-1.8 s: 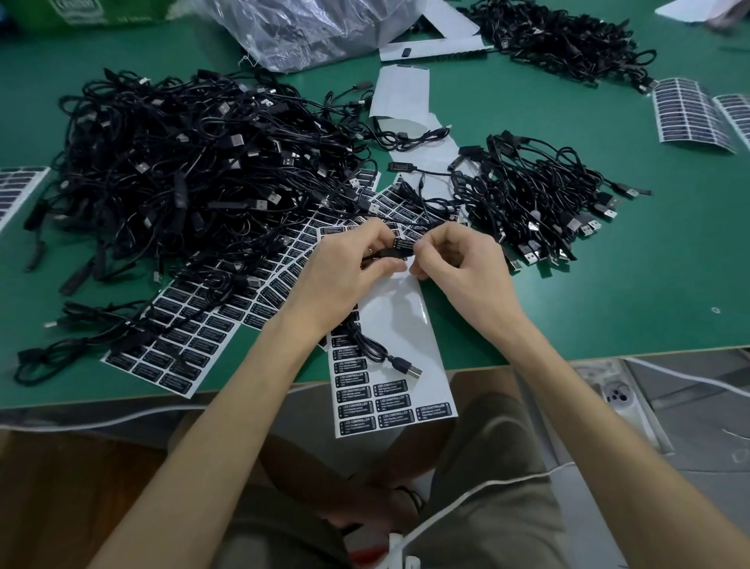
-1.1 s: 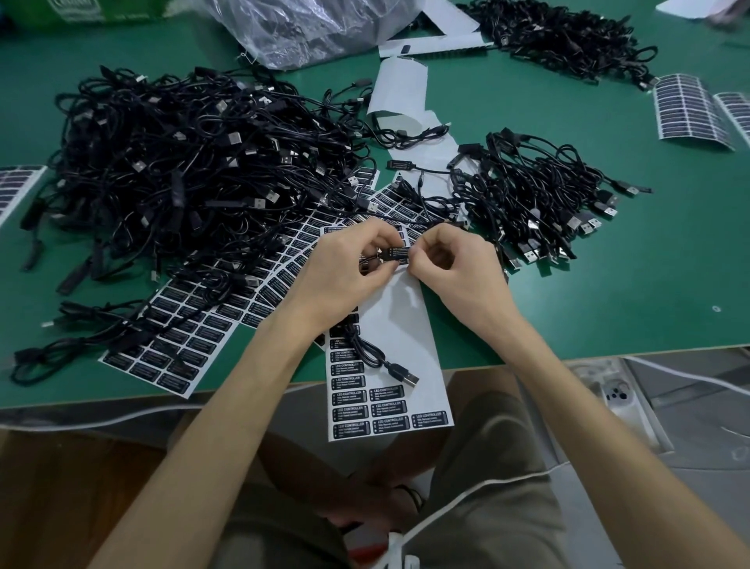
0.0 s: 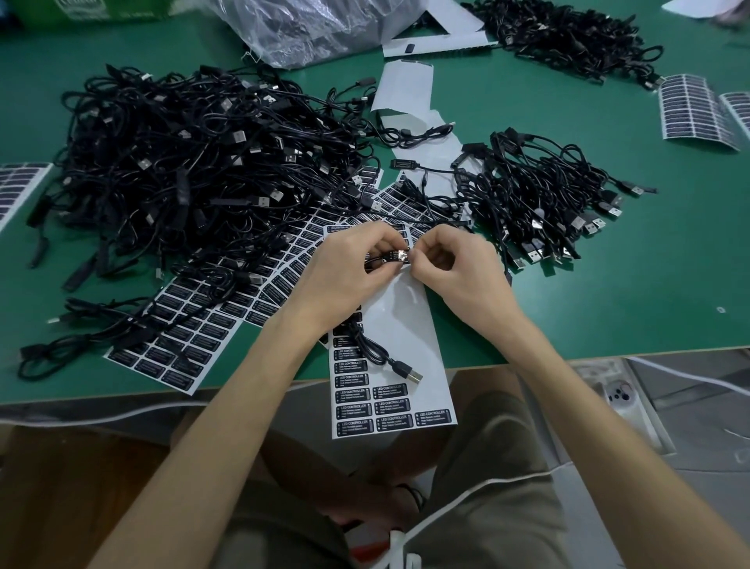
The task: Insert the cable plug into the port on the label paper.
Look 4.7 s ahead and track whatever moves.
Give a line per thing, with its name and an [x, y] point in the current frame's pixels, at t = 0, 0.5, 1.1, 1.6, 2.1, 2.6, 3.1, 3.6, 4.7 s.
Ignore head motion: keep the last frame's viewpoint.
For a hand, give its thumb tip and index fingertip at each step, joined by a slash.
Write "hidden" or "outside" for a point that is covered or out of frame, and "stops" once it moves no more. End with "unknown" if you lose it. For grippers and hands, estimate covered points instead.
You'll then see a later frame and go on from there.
left hand: [398, 266]/[401, 248] [398, 266]/[402, 249] [397, 266]/[403, 249] [397, 268]/[403, 247] [400, 268]/[402, 248] [400, 267]/[401, 248] [399, 266]/[401, 246] [400, 268]/[399, 251] [389, 250]/[398, 244]

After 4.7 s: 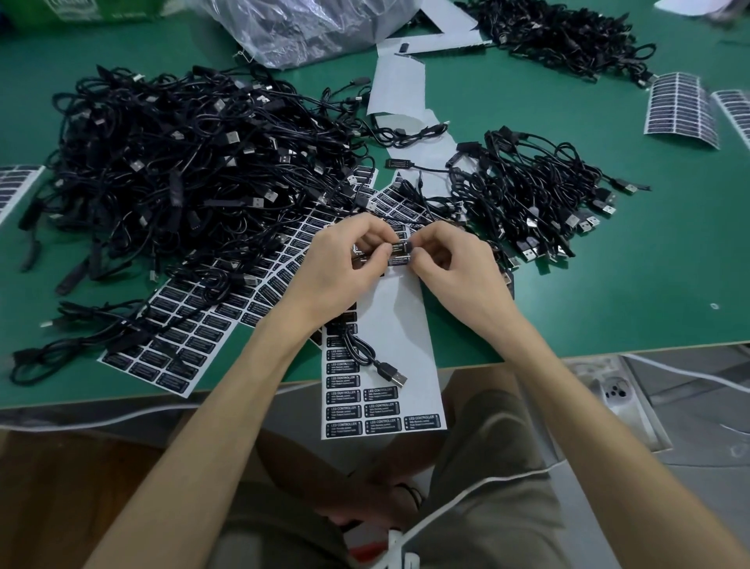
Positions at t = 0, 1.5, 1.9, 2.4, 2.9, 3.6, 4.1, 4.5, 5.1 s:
black USB cable: [352, 343] [383, 224] [390, 213] [467, 197] [469, 187] hidden hidden hidden hidden
left hand: [383, 250]/[393, 244] [335, 192]/[346, 200] [356, 201]/[359, 191] [373, 229]/[375, 199] [385, 250]/[388, 228] [259, 171]/[265, 142] [239, 157]/[230, 122] [249, 136]/[238, 129] [276, 138]/[275, 134]
right hand: [419, 252]/[409, 250] [378, 274]/[390, 217] [407, 262]/[393, 223] [470, 234]/[470, 187] [447, 240]/[448, 213] [422, 251]/[420, 232] [380, 271]/[382, 249] [381, 271]/[385, 252] [387, 272]/[387, 253]

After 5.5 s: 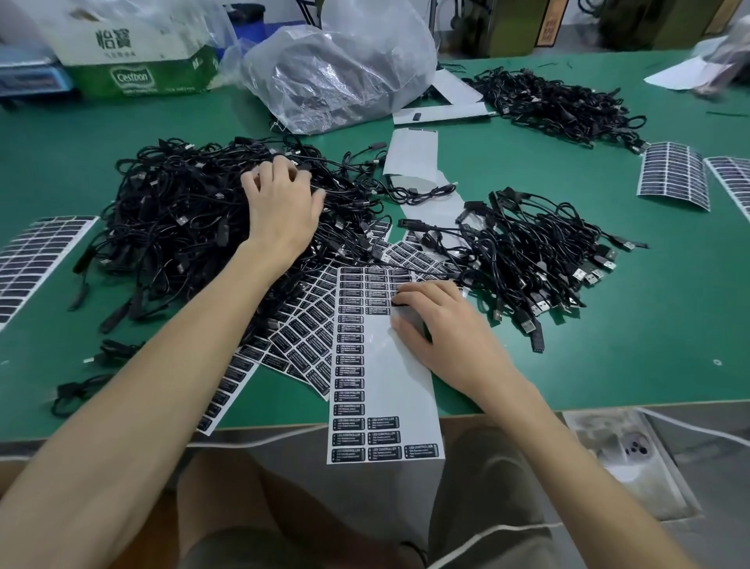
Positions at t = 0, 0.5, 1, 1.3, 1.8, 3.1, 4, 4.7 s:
black USB cable: hidden hidden [377, 251] [364, 262] [364, 262] [344, 257] [379, 276] [384, 274]
partly used white sheet of black labels: [382, 361] [382, 361] [382, 361] [382, 361] [382, 361] [382, 361] [382, 361] [399, 362]
left hand: [312, 187]/[296, 178] [346, 192]/[340, 194] [382, 230]/[393, 249] [365, 256]/[386, 243] [369, 254]/[379, 235] [336, 238]/[334, 219] [392, 265]/[387, 287] [406, 274]/[386, 285]
right hand: [399, 318]/[399, 302] [400, 318]/[401, 304] [402, 317]/[402, 304] [405, 312]/[405, 284] [395, 324]/[387, 293] [430, 299]/[417, 290] [409, 306]/[418, 276] [394, 319]/[411, 282]

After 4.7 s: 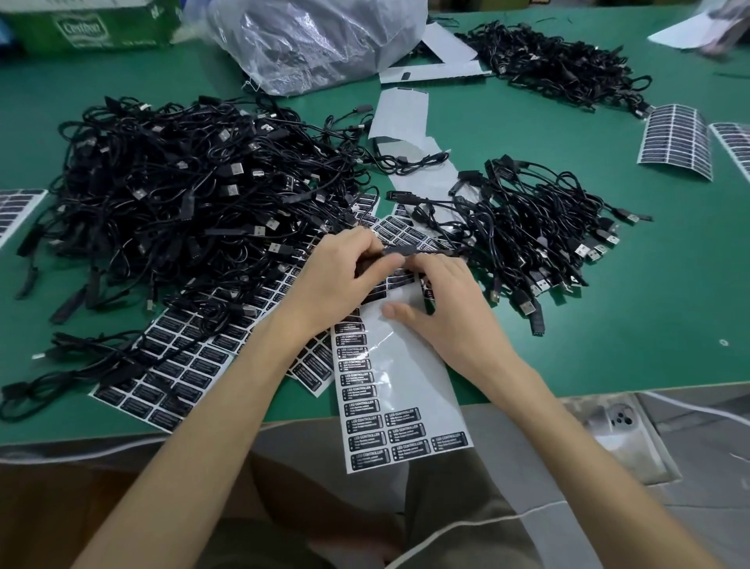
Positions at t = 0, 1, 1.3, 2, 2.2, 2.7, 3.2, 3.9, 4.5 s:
black USB cable: [373, 257] [368, 269] [368, 270] [368, 269] [368, 270] [369, 270] [366, 272] [365, 259] [366, 269]
left hand: [398, 256]/[375, 269] [402, 281]/[382, 279] [400, 280]/[383, 276] [395, 279]/[385, 274] [395, 281]/[385, 276] [392, 281]/[383, 279] [391, 284]/[387, 276] [387, 266]/[381, 267] [388, 277]/[385, 284]
right hand: [384, 306]/[403, 264] [390, 291]/[417, 255] [393, 287]/[419, 256] [400, 281]/[423, 262] [397, 280]/[424, 269] [397, 281]/[424, 267] [400, 282]/[423, 268] [407, 292]/[417, 263] [404, 295]/[397, 296]

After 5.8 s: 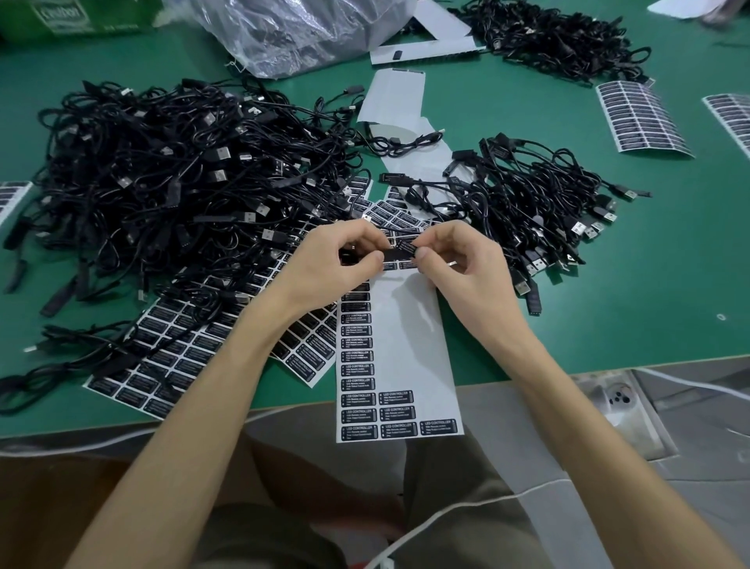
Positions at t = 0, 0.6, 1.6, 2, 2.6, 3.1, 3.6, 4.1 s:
small black label sticker: [407, 248] [403, 254] stops
left hand: [376, 260]/[385, 252] [387, 273]/[391, 249] [387, 272]/[389, 254] [390, 275]/[390, 255] [389, 275]/[392, 263] [385, 267]/[385, 258] [386, 264]/[389, 244] [392, 266]/[390, 251]
right hand: [421, 254]/[418, 247] [421, 252]/[411, 251] [418, 257]/[406, 256] [417, 259]/[405, 257] [417, 259]/[405, 256] [426, 246]/[417, 244] [410, 259]/[409, 244] [405, 268]/[404, 252]

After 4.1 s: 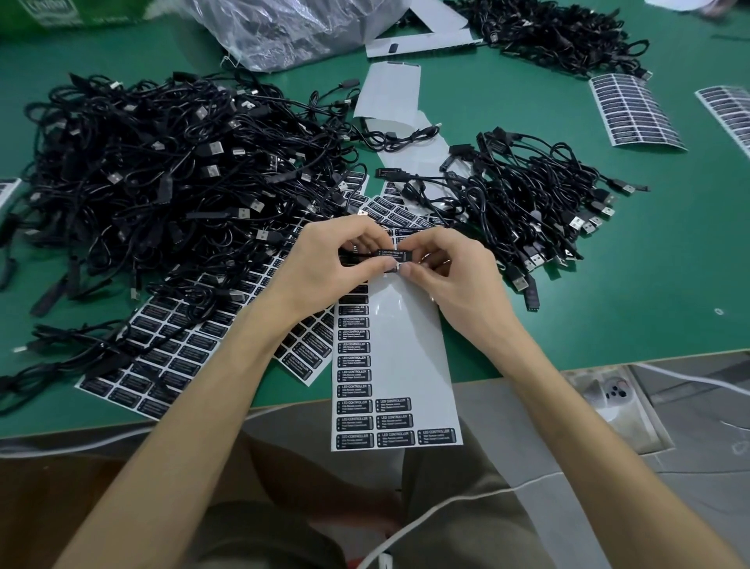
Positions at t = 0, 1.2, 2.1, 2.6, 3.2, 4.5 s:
black USB cable: [361, 255] [379, 232] [402, 223] [446, 207] [441, 218] [493, 220]
small black label sticker: [395, 255] [417, 226] [506, 218] hidden hidden [527, 226]
left hand: [389, 263]/[387, 248] [381, 245]/[386, 223] [384, 239]/[380, 213] [287, 240]/[290, 192] [297, 237]/[305, 186] [300, 231]/[317, 188]
right hand: [401, 265]/[401, 249] [438, 224]/[435, 232] [438, 234]/[422, 205] [448, 233]/[484, 175] [464, 237]/[449, 209] [415, 250]/[414, 215]

